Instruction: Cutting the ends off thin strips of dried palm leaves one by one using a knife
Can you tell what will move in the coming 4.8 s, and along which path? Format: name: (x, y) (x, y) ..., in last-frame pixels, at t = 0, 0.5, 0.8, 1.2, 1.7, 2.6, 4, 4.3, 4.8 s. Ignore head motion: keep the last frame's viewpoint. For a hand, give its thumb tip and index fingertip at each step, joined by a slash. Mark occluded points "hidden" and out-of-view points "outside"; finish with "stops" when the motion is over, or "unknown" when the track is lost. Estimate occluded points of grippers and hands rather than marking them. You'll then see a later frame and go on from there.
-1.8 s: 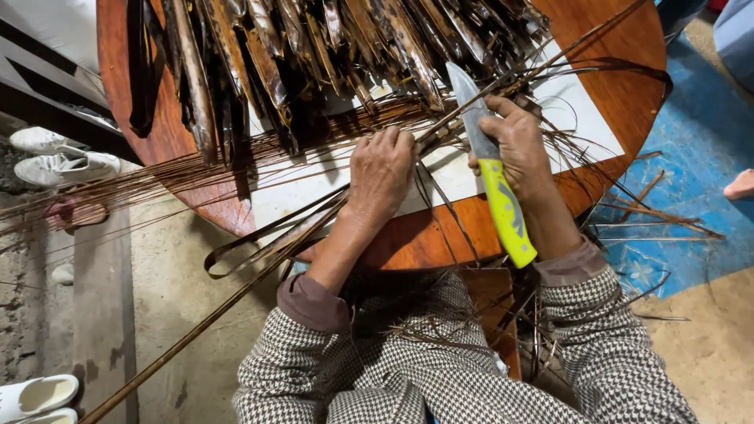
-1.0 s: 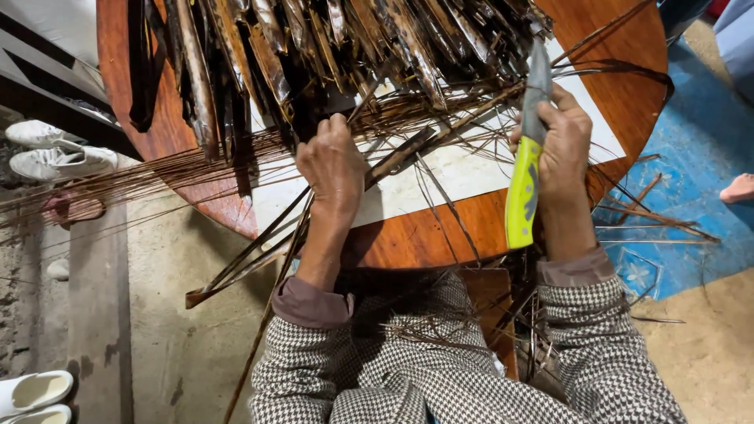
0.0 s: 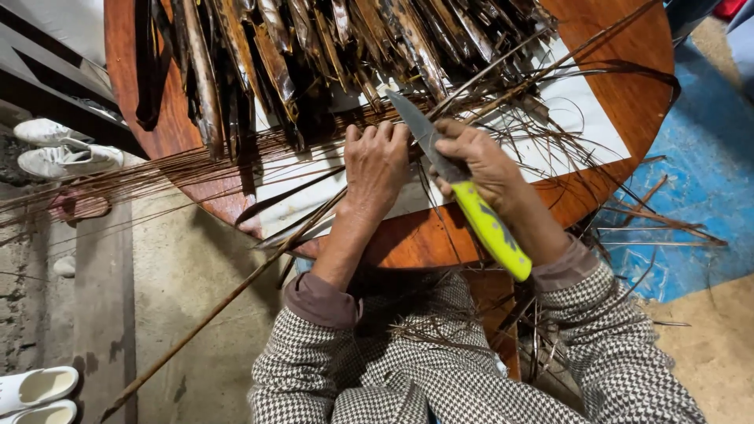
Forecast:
knife with lime-green handle: (463, 188) (465, 179) (479, 146) (496, 119) (499, 127) (477, 163) (505, 158) (524, 167) (504, 165)
long dried palm leaf: (336, 203) (349, 188) (375, 156) (404, 119) (446, 83) (451, 95) (455, 64) (463, 59) (487, 74)
left hand: (402, 144)/(401, 142) (395, 134)/(395, 130) (383, 134)/(387, 128) (376, 124)/(378, 117) (391, 124)/(372, 100) (401, 131)/(395, 136) (378, 132)/(374, 131) (369, 132)/(367, 128) (382, 136)/(383, 134)
right hand: (437, 143)/(432, 124) (437, 133)/(436, 124) (466, 99)/(457, 94) (482, 75)/(484, 66) (484, 83)/(481, 65) (454, 119)/(448, 108) (465, 151)/(447, 120) (468, 160)/(447, 131) (455, 158)/(446, 122)

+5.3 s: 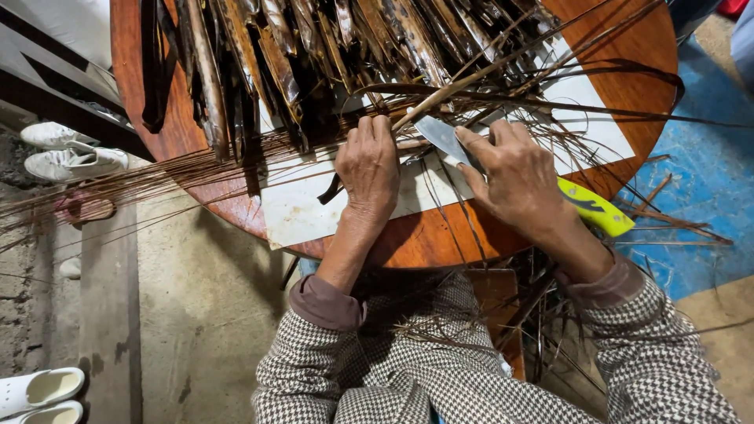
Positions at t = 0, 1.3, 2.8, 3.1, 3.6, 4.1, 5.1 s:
knife with lime-green handle: (523, 173) (477, 152) (473, 137) (521, 173) (501, 212) (545, 167) (493, 182)
long dried palm leaf: (501, 62) (513, 70) (512, 62) (507, 59) (513, 66) (515, 62) (527, 62)
thin dried palm strip: hidden hidden hidden hidden (468, 71) (475, 64) (497, 58)
left hand: (382, 137)/(384, 137) (383, 131)/(377, 141) (391, 127)/(399, 152) (368, 122)/(377, 141) (388, 134)/(382, 148) (391, 137)/(386, 152) (424, 125)/(425, 121)
right hand: (467, 166)/(458, 132) (432, 144)/(441, 128) (436, 137)/(443, 124) (477, 169)/(483, 160) (487, 167)/(476, 156) (491, 156)/(488, 122) (450, 173)/(444, 138)

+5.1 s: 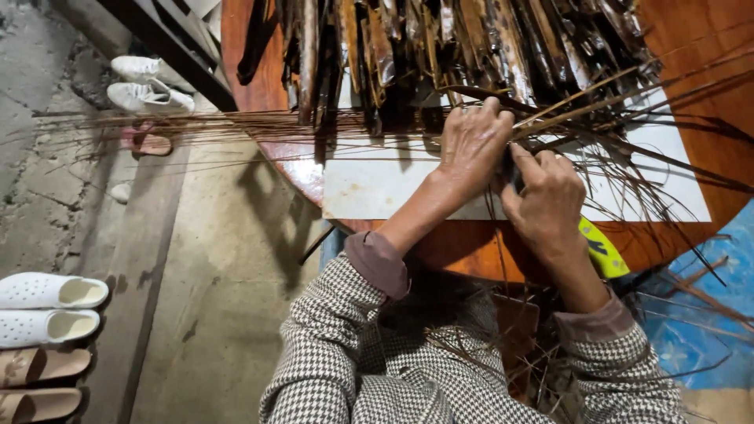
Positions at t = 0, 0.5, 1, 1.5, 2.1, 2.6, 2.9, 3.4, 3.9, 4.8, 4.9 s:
knife with lime-green handle: (554, 207) (545, 212) (549, 218) (587, 177) (598, 190) (509, 233) (520, 246) (507, 181) (516, 180) (512, 169) (512, 171)
long dried palm leaf: (624, 97) (637, 95) (640, 112) (655, 109) (642, 128) (663, 122) (706, 139) (725, 128) stops
thin dried palm strip: (595, 86) (608, 64) (549, 52) (504, 67) (480, 67) (488, 47) (476, 74) (536, 63) (545, 64) (560, 48) (567, 46)
left hand: (499, 135)/(502, 131) (516, 120)/(515, 123) (486, 101)/(486, 110) (446, 131)/(451, 138) (439, 125)/(445, 133) (437, 124)/(441, 134) (458, 131)/(460, 141) (455, 143)/(458, 150) (451, 147)/(451, 159) (475, 118)/(480, 117) (479, 121)/(481, 116)
right hand: (511, 189)/(515, 153) (511, 202)/(513, 192) (495, 194)/(500, 166) (548, 147)/(556, 116) (577, 149)/(571, 138) (492, 186)/(482, 166) (501, 205)/(485, 188) (487, 136)/(479, 117) (504, 136)/(500, 111) (497, 120)/(491, 101) (495, 126)/(487, 104)

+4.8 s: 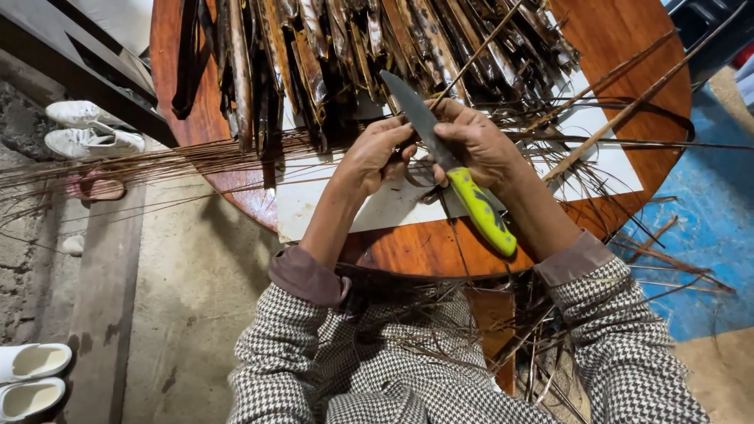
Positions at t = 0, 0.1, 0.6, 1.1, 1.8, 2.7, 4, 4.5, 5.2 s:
knife with lime-green handle: (455, 170) (455, 171) (457, 177) (456, 179) (461, 175) (467, 174) (460, 180) (463, 187) (462, 187)
thin dried palm strip: (478, 52) (484, 49) (490, 62) (482, 58) (492, 56) (506, 64) (498, 60) (495, 65) (490, 60)
left hand: (413, 125)/(419, 124) (417, 127)/(419, 122) (409, 134)/(412, 135) (410, 134)/(418, 130) (410, 134)/(417, 137) (423, 148)/(426, 139) (413, 144)/(419, 142) (416, 146)/(419, 141) (410, 153)/(415, 147)
right hand: (432, 125)/(424, 108) (432, 131)/(422, 111) (434, 140)/(420, 119) (432, 144)/(421, 125) (437, 137)/(429, 121) (445, 139)/(439, 126) (436, 140)/(430, 123) (437, 153)/(428, 133) (439, 155)/(430, 135)

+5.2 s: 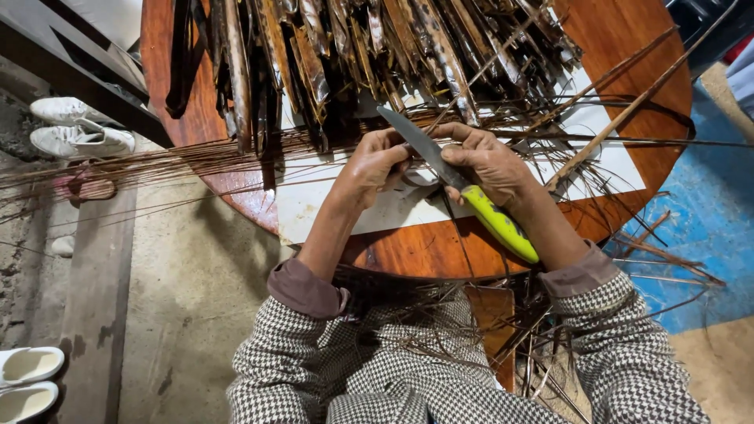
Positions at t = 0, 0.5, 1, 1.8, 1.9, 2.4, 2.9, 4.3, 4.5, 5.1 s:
knife with lime-green handle: (465, 188) (483, 166) (471, 195) (476, 204) (476, 204) (479, 206) (472, 213) (479, 181) (465, 191) (455, 199)
thin dried palm strip: (495, 58) (503, 67) (502, 66) (512, 71) (512, 72) (519, 75) (511, 71) (519, 76) (512, 66) (497, 64)
left hand: (412, 153)/(417, 147) (422, 146)/(423, 153) (420, 151)/(420, 151) (424, 155)/(429, 150) (425, 155)/(430, 149) (423, 155)/(428, 154) (417, 159)/(421, 159) (428, 153)/(428, 161) (428, 150)/(431, 154) (433, 135)/(433, 150)
right hand: (441, 155)/(432, 135) (462, 124)/(458, 112) (447, 161)/(436, 139) (449, 169)/(435, 143) (451, 171)/(437, 145) (457, 173)/(443, 148) (448, 179)/(434, 150) (463, 141)/(457, 128) (449, 155)/(442, 134) (449, 175)/(434, 167)

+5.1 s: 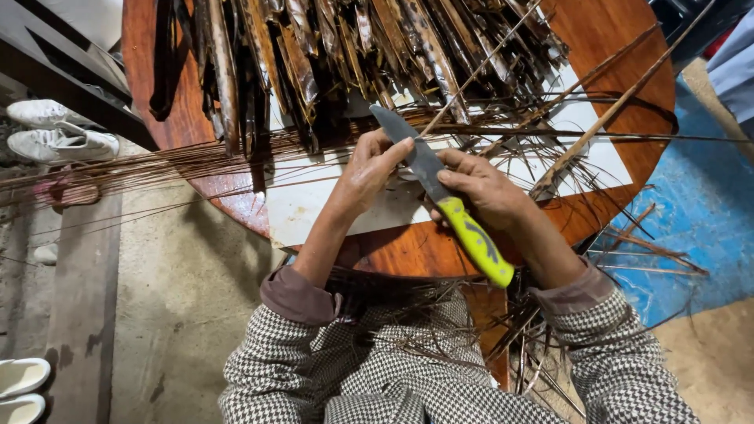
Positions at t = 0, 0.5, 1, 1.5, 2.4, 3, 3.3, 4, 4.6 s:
knife with lime-green handle: (445, 199) (466, 179) (486, 174) (460, 190) (454, 187) (490, 173) (497, 168) (463, 196) (498, 180)
thin dried palm strip: (483, 64) (520, 73) (519, 89) (514, 85) (521, 81) (537, 93) (539, 89) (523, 87) (542, 89)
left hand: (421, 135)/(422, 150) (422, 148)/(428, 153) (417, 153)/(419, 157) (416, 150)/(418, 152) (420, 163)/(422, 160) (423, 159)/(422, 160) (418, 157)/(415, 162) (423, 153)/(427, 154) (411, 172)/(415, 176)
right hand: (439, 175)/(423, 167) (455, 153)/(442, 120) (473, 148)/(469, 125) (449, 167)/(443, 138) (444, 160)/(443, 141) (476, 145)/(474, 118) (482, 138)/(479, 114) (453, 170)/(445, 138) (488, 150)/(485, 127)

